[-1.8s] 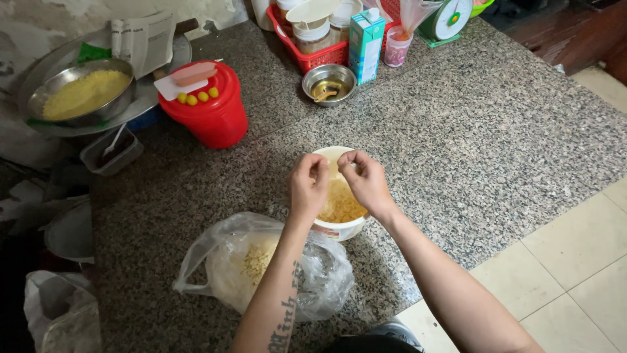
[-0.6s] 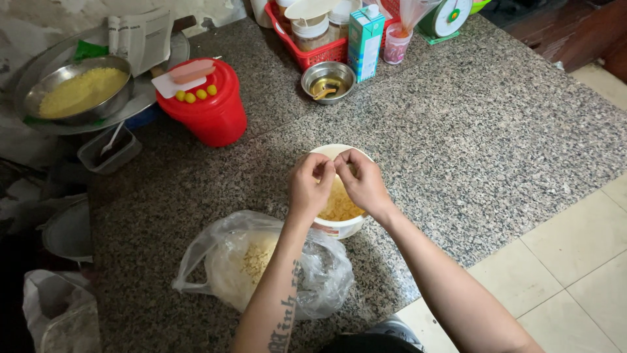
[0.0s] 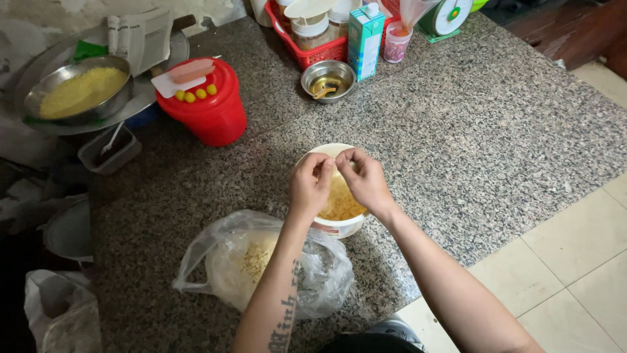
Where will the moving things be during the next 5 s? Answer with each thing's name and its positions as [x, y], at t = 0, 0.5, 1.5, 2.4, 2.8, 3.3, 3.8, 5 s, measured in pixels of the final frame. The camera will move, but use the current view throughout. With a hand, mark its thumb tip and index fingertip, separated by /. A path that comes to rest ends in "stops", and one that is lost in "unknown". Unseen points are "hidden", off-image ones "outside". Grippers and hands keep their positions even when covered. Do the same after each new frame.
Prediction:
small pale stringy piece of food: [335, 160] [337, 163] [350, 162] [335, 159] stops

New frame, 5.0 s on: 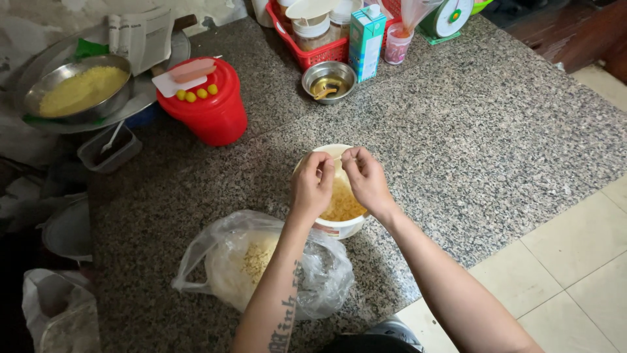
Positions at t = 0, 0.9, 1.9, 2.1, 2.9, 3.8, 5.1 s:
left hand: [331, 162]/[331, 163] [316, 156]/[322, 156] [331, 162]/[331, 162] [335, 164]/[335, 164] [332, 163]/[329, 164] [340, 167]/[340, 158] [327, 159]/[327, 157]
right hand: [346, 158]/[342, 160] [353, 153]/[348, 158] [337, 163]/[337, 161] [341, 161]/[339, 160] [339, 164]/[339, 165] [347, 166]/[342, 140] [347, 157]/[342, 159]

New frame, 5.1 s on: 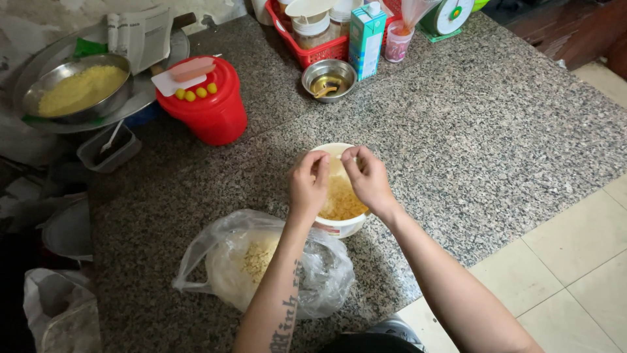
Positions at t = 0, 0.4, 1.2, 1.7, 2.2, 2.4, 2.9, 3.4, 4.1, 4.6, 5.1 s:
right hand: [346, 156]/[342, 159] [344, 157]/[341, 160] [353, 152]/[337, 152] [347, 164]/[336, 150] [343, 158]/[339, 161] [335, 163]/[334, 166] [338, 161]/[337, 161] [337, 161]/[337, 163] [349, 151]/[343, 161] [348, 154]/[341, 161] [347, 164]/[342, 147]

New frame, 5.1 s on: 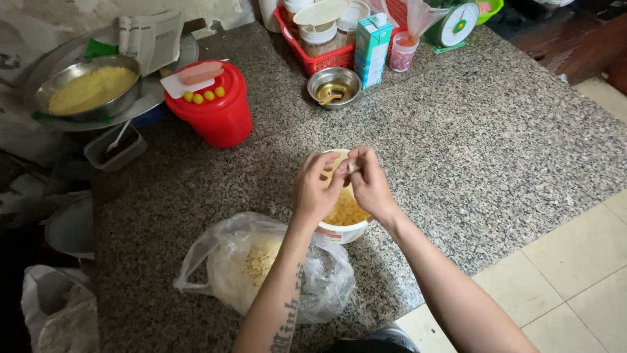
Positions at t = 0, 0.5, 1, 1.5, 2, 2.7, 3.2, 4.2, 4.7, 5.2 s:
small pale stringy piece of food: [352, 167] [350, 162] [345, 159] [341, 163] [339, 164] [347, 161] [347, 161] [353, 165] [350, 163] [346, 164]
left hand: [338, 172]/[337, 157] [332, 163]/[333, 161] [330, 163]/[330, 161] [333, 164]/[333, 164] [334, 165]/[333, 166] [329, 161]/[329, 161] [328, 162]/[329, 162] [334, 163]/[331, 165] stops
right hand: [353, 169]/[348, 152] [354, 164]/[344, 153] [350, 159]/[344, 161] [346, 164]/[342, 166] [345, 165]/[343, 168] [350, 159]/[347, 164] [351, 158]/[348, 163] [357, 168]/[356, 144] [354, 164]/[349, 147] [349, 169]/[343, 151]

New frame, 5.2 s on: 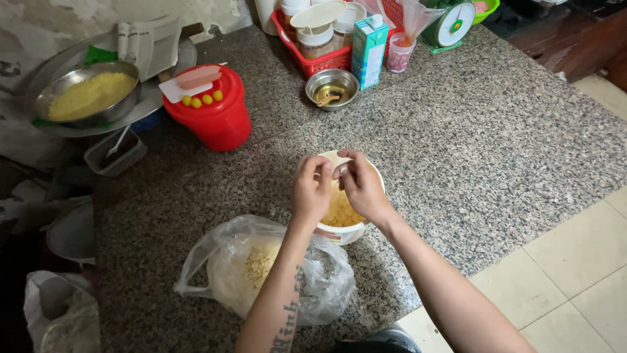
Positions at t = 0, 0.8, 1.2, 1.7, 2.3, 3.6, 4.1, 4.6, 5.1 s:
right hand: [345, 172]/[339, 154] [347, 163]/[342, 168] [337, 171]/[337, 170] [350, 162]/[344, 169] [353, 160]/[346, 166] [350, 169]/[343, 148] [355, 165]/[346, 152] [351, 163]/[339, 161] [344, 164]/[340, 168]

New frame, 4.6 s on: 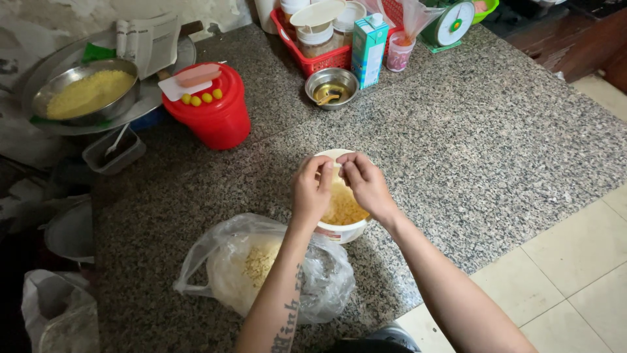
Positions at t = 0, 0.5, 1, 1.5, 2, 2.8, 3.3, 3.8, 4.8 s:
right hand: [351, 163]/[339, 161] [344, 163]/[340, 167] [346, 162]/[342, 166] [348, 160]/[343, 165] [351, 173]/[345, 148] [348, 161]/[340, 163] [347, 163]/[343, 164] [346, 162]/[343, 164] [343, 167]/[338, 160]

